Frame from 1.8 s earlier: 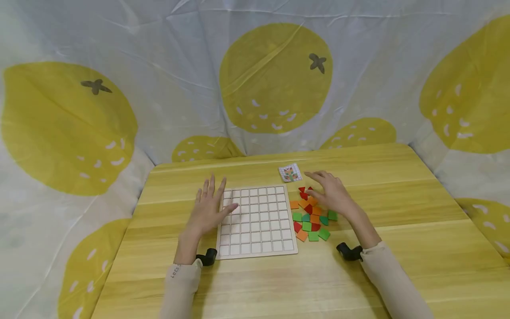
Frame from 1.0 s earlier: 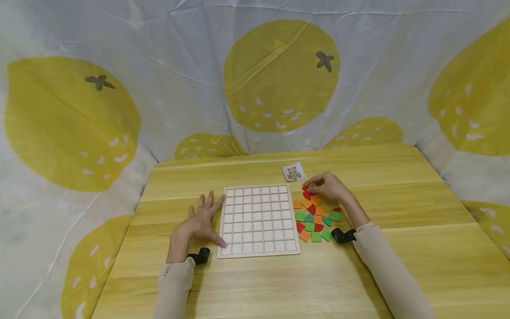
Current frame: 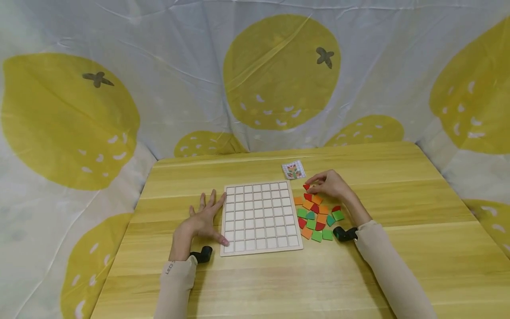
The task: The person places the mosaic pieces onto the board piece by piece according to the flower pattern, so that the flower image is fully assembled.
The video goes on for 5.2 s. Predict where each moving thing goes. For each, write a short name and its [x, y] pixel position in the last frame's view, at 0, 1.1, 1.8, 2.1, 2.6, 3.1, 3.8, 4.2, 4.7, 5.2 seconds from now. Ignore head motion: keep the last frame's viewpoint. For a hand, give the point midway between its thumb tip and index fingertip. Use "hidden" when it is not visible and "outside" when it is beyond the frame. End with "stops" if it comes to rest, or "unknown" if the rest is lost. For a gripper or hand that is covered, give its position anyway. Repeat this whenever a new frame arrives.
red triangle mosaic piece: [306, 187] [277, 189] [260, 194] stops
red quarter-circle mosaic piece: hidden hidden [315, 189] [315, 189] [315, 189] [315, 189] [315, 189] [314, 191] [312, 190] [301, 188]
right hand: [302, 189] [272, 191] [254, 196] [256, 194] [254, 193] [264, 188] [308, 183] [312, 191] [309, 190] [297, 188]

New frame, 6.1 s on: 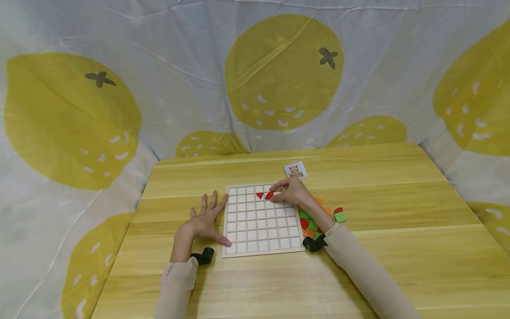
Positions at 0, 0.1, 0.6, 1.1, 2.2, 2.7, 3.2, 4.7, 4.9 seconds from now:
right hand: [265, 197] [264, 196] [265, 196] [269, 191] [306, 197] [305, 197] [308, 196] [310, 204] [306, 201]

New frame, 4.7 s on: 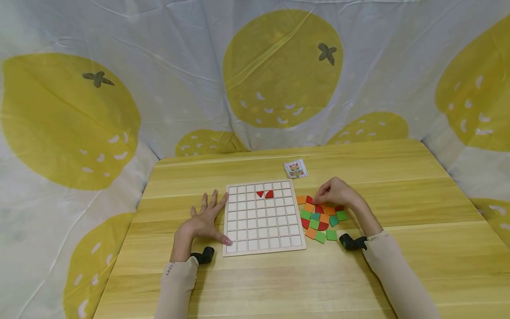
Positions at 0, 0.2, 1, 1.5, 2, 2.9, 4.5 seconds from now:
red quarter-circle mosaic piece: [309, 200] [309, 200] [312, 196] [313, 197] [311, 196] [304, 192] [251, 195]
right hand: [310, 202] [306, 199] [307, 198] [308, 198] [305, 198] [300, 193] [246, 196]

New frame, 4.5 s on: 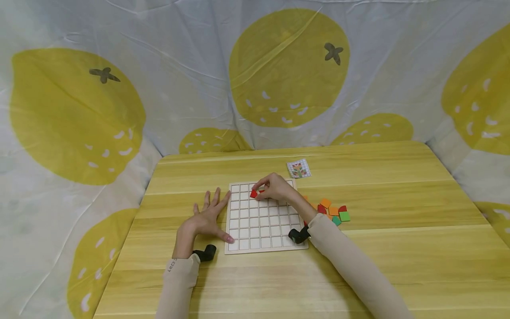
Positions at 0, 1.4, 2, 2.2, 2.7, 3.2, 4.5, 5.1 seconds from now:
orange square mosaic piece: [304, 199] [304, 199] [304, 199] [304, 199] [304, 199] [304, 196] [303, 193] [290, 195]
right hand: [249, 195] [247, 195] [276, 185] [292, 185] [301, 198] [301, 197] [301, 194] [287, 196]

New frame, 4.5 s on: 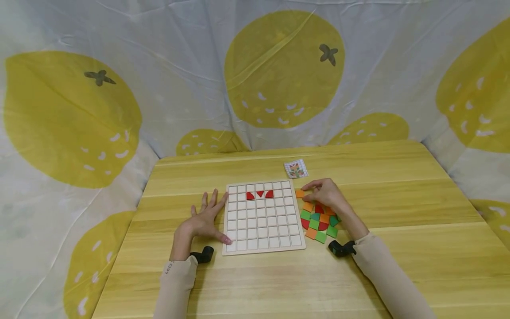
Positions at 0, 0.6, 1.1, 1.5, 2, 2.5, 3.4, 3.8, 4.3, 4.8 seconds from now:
orange square mosaic piece: [300, 194] [287, 196] [271, 200] stops
orange square mosaic piece: [322, 202] [322, 202] [322, 202] [322, 202] [322, 202] [320, 201] [317, 197] [314, 197] [284, 196] [264, 203]
right hand: [298, 195] [284, 198] [269, 202] [268, 202] [266, 203] [293, 191] [312, 197] [312, 198] [281, 198] [260, 203]

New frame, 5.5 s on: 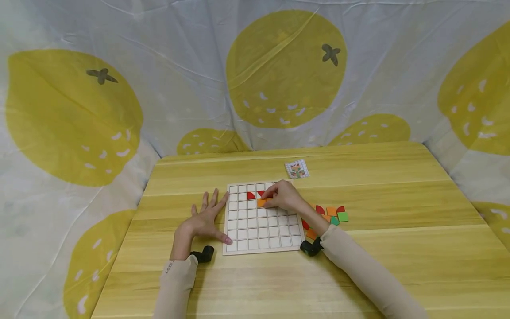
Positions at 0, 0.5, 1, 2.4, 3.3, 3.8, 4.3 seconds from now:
orange square mosaic piece: [309, 208] [309, 208] [309, 208] [306, 203] [274, 201] [257, 202] [255, 203]
right hand: [257, 204] [263, 199] [298, 193] [303, 204] [272, 202] [253, 205] [250, 204]

